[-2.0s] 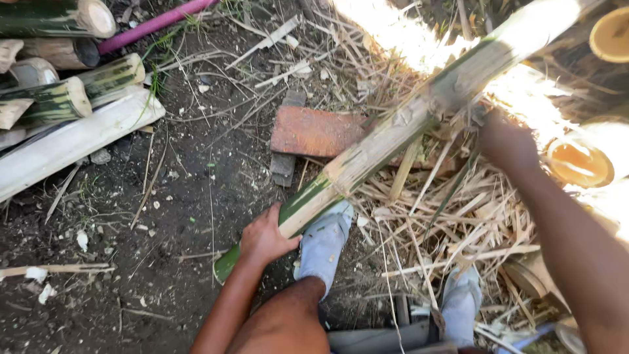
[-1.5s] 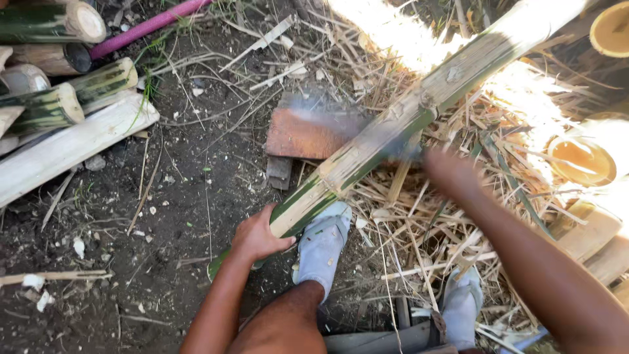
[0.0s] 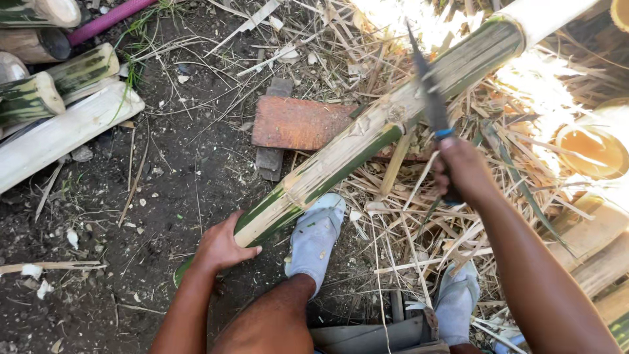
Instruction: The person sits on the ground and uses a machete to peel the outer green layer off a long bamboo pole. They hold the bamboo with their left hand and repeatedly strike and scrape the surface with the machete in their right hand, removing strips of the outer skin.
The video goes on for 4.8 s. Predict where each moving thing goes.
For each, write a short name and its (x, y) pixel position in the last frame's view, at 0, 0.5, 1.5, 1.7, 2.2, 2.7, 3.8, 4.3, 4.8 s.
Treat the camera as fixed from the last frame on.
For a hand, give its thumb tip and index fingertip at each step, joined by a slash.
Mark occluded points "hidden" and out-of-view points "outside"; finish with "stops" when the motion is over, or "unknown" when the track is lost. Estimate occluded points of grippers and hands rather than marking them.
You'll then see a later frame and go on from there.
machete with black and blue handle: (435, 103) (526, 81) (541, 75) (408, 101) (468, 78) (392, 104) (380, 123) (391, 125) (365, 141)
left hand: (257, 252)/(240, 209) (260, 253)/(243, 211) (285, 223)/(257, 188) (286, 225)/(258, 190) (286, 228)/(258, 194) (286, 225)/(259, 190) (285, 229)/(258, 196) stops
right hand: (445, 137)/(441, 151) (471, 130)/(459, 140) (520, 118)/(503, 129) (429, 147)/(431, 161) (470, 113)/(462, 130) (433, 142)/(433, 157) (402, 177)/(401, 178) (409, 170)/(407, 183) (398, 182)/(392, 188)

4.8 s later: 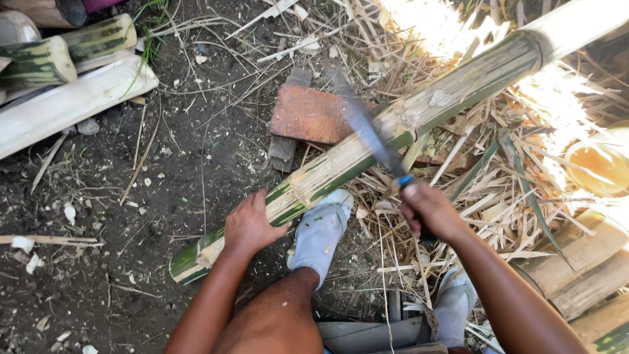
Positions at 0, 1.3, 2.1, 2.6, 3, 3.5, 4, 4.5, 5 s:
long green bamboo pole, partly peeled: (387, 132) (398, 122) (389, 128) (388, 120) (388, 122) (387, 110) (382, 107) (385, 105) (393, 115)
machete with black and blue handle: (378, 146) (524, 55) outside (341, 184) (424, 111) (401, 101) (351, 150) (359, 146) (483, 52)
left hand: (287, 226)/(261, 190) (284, 223)/(258, 186) (282, 224)/(257, 186) (296, 233)/(275, 191) (298, 233)/(277, 194) (296, 224)/(285, 188) (288, 225)/(286, 192) (282, 218)/(290, 190) (291, 224)/(269, 183)
right hand: (408, 191)/(400, 195) (525, 117)/(545, 128) (597, 112)/(603, 129) (391, 204)/(410, 192) (445, 152)/(462, 160) (419, 161)/(436, 172) (405, 186)/(421, 187) (417, 176)/(431, 176) (477, 112)/(493, 125)

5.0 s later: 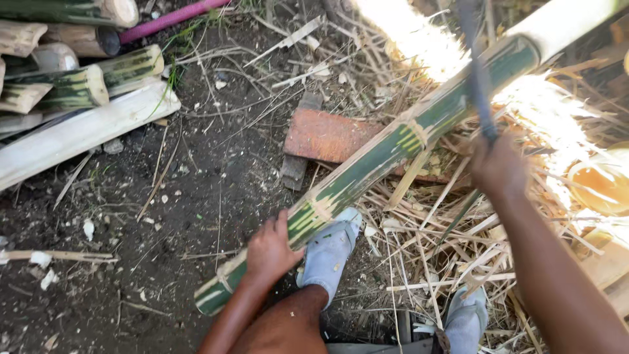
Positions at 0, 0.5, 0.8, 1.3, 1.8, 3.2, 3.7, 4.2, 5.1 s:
long green bamboo pole, partly peeled: (397, 142) (398, 142) (394, 143) (397, 138) (391, 129) (374, 170) (335, 215) (309, 209) hidden
machete with black and blue handle: (478, 84) (345, 185) (403, 126) (350, 189) (472, 73) (420, 237) (430, 235) (441, 234) (442, 284)
left hand: (302, 247)/(281, 207) (293, 245)/(281, 197) (292, 246)/(281, 198) (288, 240)/(283, 199) (284, 237)/(290, 208) (291, 275)/(286, 242) (243, 290)/(221, 270) (290, 210)/(305, 193) unknown
right hand: (476, 137)/(493, 149) (397, 209)/(416, 209) (432, 174)/(450, 183) (403, 205)/(419, 201) (462, 134)/(468, 146) (422, 277)/(419, 288) (445, 292)/(441, 298) (446, 297)/(453, 298) outside/(454, 341)

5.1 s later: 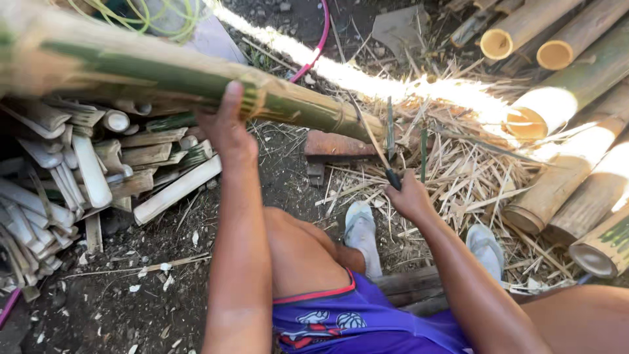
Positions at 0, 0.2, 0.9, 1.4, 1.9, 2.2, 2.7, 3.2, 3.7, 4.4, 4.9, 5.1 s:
long green bamboo pole, partly peeled: (206, 83) (253, 43) (243, 143) (234, 138) (229, 131) (230, 122) (223, 101) (233, 129) (221, 134) (226, 119) (229, 132) (222, 132)
machete with black and blue handle: (374, 143) (374, 140) (358, 163) (366, 162) (358, 135) (359, 142) (373, 147) (365, 137) (356, 137) (373, 147) (354, 144) (348, 145)
left hand: (235, 89)/(203, 77) (302, 65)/(268, 48) (311, 139)/(274, 128) (307, 140)/(265, 119) (310, 139)/(279, 100) (305, 131)/(281, 88) (300, 133)/(269, 101) (323, 140)/(291, 112) (329, 140)/(304, 126) (326, 129)/(297, 91) (309, 134)/(269, 105) (306, 130)/(269, 102)
right hand: (386, 186)/(403, 180) (378, 182)/(390, 177) (353, 184)/(364, 177) (364, 186)/(374, 183) (363, 178)/(374, 177) (362, 171)/(376, 171) (378, 185)/(390, 184) (368, 173)/(382, 172) (372, 193)/(382, 183) (376, 190)/(385, 191) (356, 169)/(366, 165) (358, 179)/(367, 169)

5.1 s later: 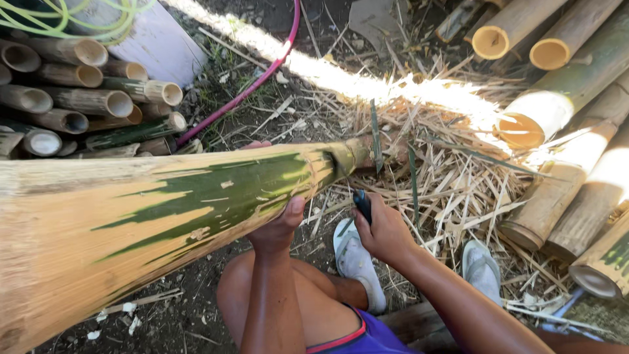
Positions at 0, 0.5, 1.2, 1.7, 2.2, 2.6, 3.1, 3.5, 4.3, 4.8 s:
long green bamboo pole, partly peeled: (192, 206) (180, 212) (194, 198) (193, 222) (191, 204) (190, 181) (199, 202) (194, 183) (193, 208) (182, 193)
machete with black and blue handle: (346, 175) (359, 169) (370, 167) (351, 164) (362, 159) (364, 160) (346, 180) (368, 174) (354, 160) (339, 156)
left hand: (303, 194)/(253, 155) (324, 192)/(285, 166) (302, 196)/(242, 157) (317, 211)/(259, 165) (300, 196)/(248, 167) (298, 196)/(239, 157) (317, 210)/(270, 162) (295, 178)/(217, 181) (320, 209)/(270, 155) (302, 197)/(251, 150)
right hand: (359, 216)/(368, 203) (357, 203)/(367, 198) (381, 217)/(392, 194) (368, 222)/(375, 209) (366, 211)/(375, 208) (377, 211)/(386, 197) (368, 229)/(378, 209) (378, 210)/(389, 208) (362, 205)/(373, 197) (365, 206)/(373, 193)

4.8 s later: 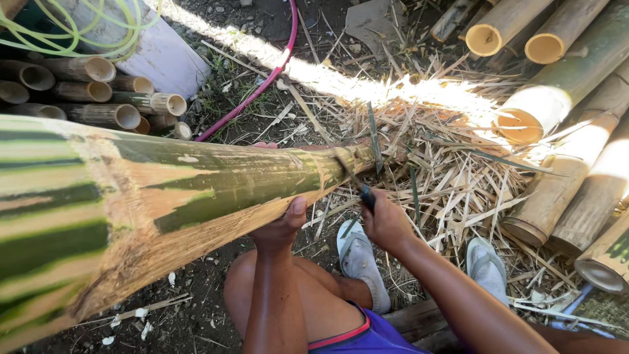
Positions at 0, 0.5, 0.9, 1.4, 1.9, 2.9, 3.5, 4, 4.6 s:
long green bamboo pole, partly peeled: (187, 195) (188, 191) (191, 186) (208, 229) (204, 219) (194, 205) (209, 192) (217, 221) (194, 204)
machete with black and blue handle: (339, 159) (362, 160) (378, 166) (319, 156) (379, 172) (378, 170) (384, 180) (359, 164) (364, 166)
left hand: (301, 197)/(252, 154) (302, 190)/(249, 158) (306, 203)/(270, 154) (335, 214)/(282, 163) (326, 215)/(274, 169) (317, 185)/(270, 177) (303, 206)/(249, 138) (327, 208)/(266, 154) (294, 194)/(235, 162)
right hand: (366, 208)/(374, 194) (365, 195)/(378, 194) (381, 210)/(392, 211) (364, 230)/(372, 209) (382, 204)/(392, 204) (380, 206)/(388, 205) (391, 217)/(402, 215) (366, 205)/(378, 196) (377, 202)/(387, 196)

